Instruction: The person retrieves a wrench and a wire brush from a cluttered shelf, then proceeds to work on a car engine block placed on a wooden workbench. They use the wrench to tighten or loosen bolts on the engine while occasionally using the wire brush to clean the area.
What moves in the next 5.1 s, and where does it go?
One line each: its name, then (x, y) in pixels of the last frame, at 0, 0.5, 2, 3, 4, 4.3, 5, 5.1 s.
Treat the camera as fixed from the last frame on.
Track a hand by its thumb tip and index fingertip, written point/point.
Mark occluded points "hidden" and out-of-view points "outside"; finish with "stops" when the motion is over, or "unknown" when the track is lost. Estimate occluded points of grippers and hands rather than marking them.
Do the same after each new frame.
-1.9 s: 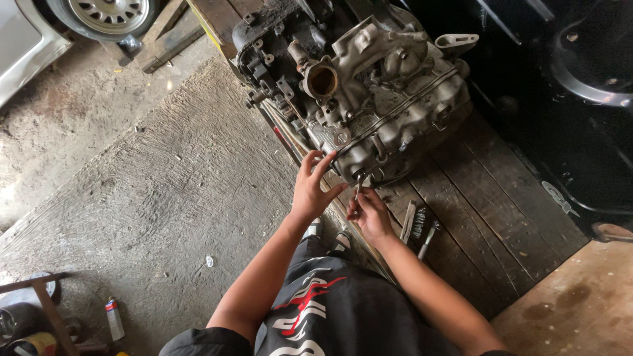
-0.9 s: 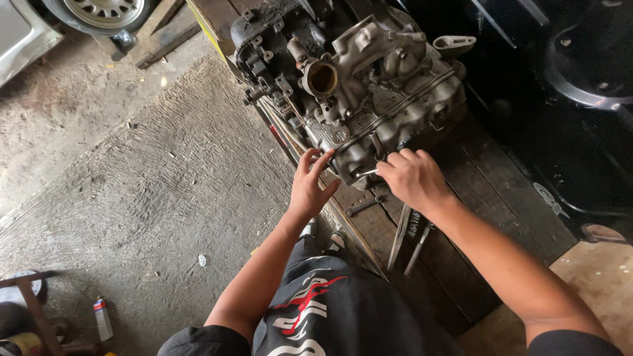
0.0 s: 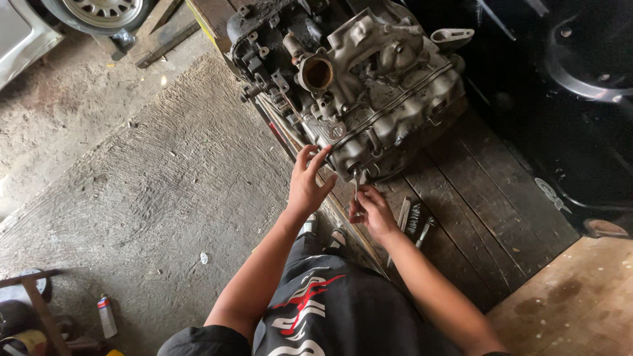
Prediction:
small silver wrench: (356, 191) (348, 186) (386, 164) (354, 188) (375, 168) (368, 161) (371, 190) (366, 192)
right hand: (360, 193)/(356, 193) (350, 187)/(343, 187) (392, 168)/(392, 163) (359, 188)/(353, 188) (375, 165)/(379, 163) (372, 160)/(378, 156) (372, 194)/(370, 196) (368, 195)/(366, 198)

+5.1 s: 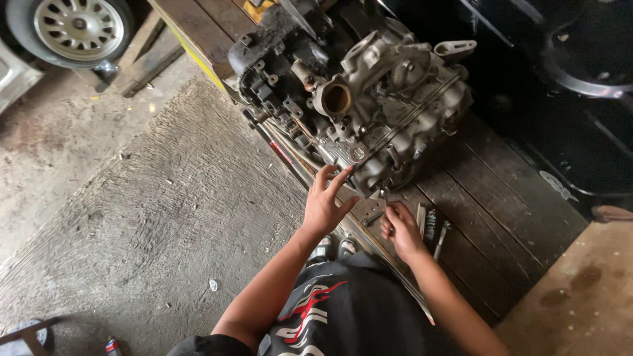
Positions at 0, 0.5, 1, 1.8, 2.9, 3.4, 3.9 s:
small silver wrench: (387, 206) (373, 204) (375, 200) (410, 185) (367, 199) (378, 200) (383, 196)
right hand: (389, 209)/(387, 212) (378, 206)/(373, 210) (379, 201)/(374, 202) (419, 193)/(416, 189) (369, 203)/(362, 204) (381, 201)/(376, 204) (383, 197)/(378, 195)

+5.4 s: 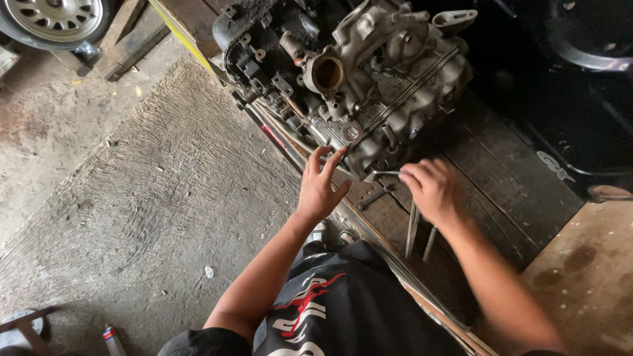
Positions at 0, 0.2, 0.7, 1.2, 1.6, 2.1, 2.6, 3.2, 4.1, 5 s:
small silver wrench: (394, 173) (401, 185) (381, 191) (372, 190) (369, 190) (388, 176) (397, 174) (384, 190) (363, 189) (402, 171)
right hand: (402, 174)/(405, 172) (405, 190)/(404, 184) (383, 197)/(380, 195) (375, 194)/(371, 193) (374, 191)/(370, 190) (389, 177)/(387, 172) (402, 174)/(410, 171) (384, 198)/(380, 195) (366, 191)/(361, 192) (408, 172)/(413, 170)

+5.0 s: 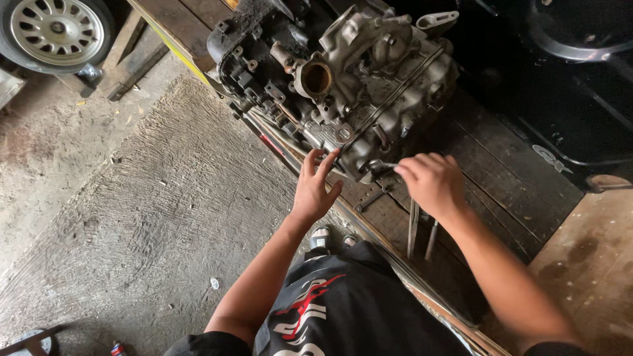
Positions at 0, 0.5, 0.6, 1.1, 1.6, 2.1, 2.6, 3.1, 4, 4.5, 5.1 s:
small silver wrench: (394, 166) (373, 191) (369, 193) (360, 188) (367, 185) (386, 167) (408, 175) (367, 192) (385, 173) (402, 163) (367, 194)
right hand: (399, 166)/(404, 165) (377, 195)/(372, 195) (373, 195)/(367, 196) (364, 191)/(357, 192) (368, 187)/(363, 194) (391, 164)/(396, 162) (410, 178)/(407, 176) (371, 192)/(368, 193) (389, 170)/(389, 167) (408, 169)/(408, 163) (372, 196)/(365, 197)

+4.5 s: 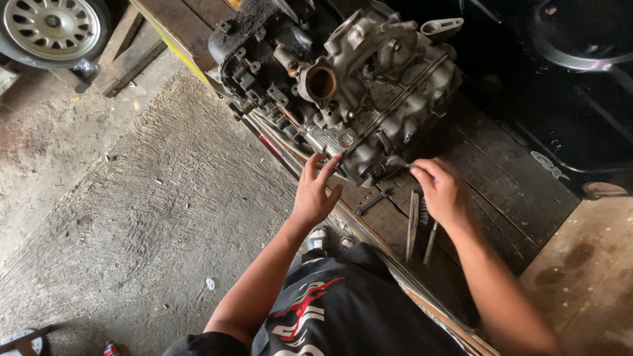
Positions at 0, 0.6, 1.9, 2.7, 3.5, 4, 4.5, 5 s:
small silver wrench: (405, 166) (369, 197) (390, 173) (372, 194) (363, 191) (367, 185) (395, 163) (369, 192)
right hand: (412, 172)/(412, 166) (374, 198)/(367, 199) (393, 173)/(397, 168) (376, 195)/(370, 193) (366, 193)/(360, 196) (369, 187)/(363, 193) (406, 165)/(406, 163) (371, 198)/(367, 200)

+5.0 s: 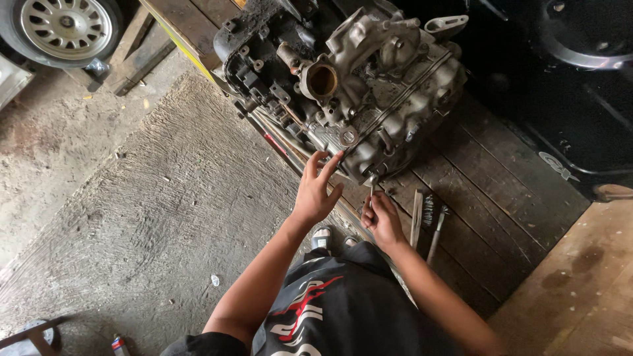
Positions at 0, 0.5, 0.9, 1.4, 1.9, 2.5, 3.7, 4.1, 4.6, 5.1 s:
small silver wrench: (372, 193) (368, 190) (370, 191) (370, 191) (385, 182) (413, 199) (378, 176) (386, 168) (384, 166) (425, 151)
right hand: (374, 199)/(370, 201) (372, 193)/(366, 196) (371, 195)/(366, 199) (371, 192)/(365, 198) (387, 183)/(386, 181) (426, 196)/(431, 182) (377, 179)/(374, 179) (385, 167)/(396, 159) (384, 169)/(398, 165) (433, 159)/(434, 159)

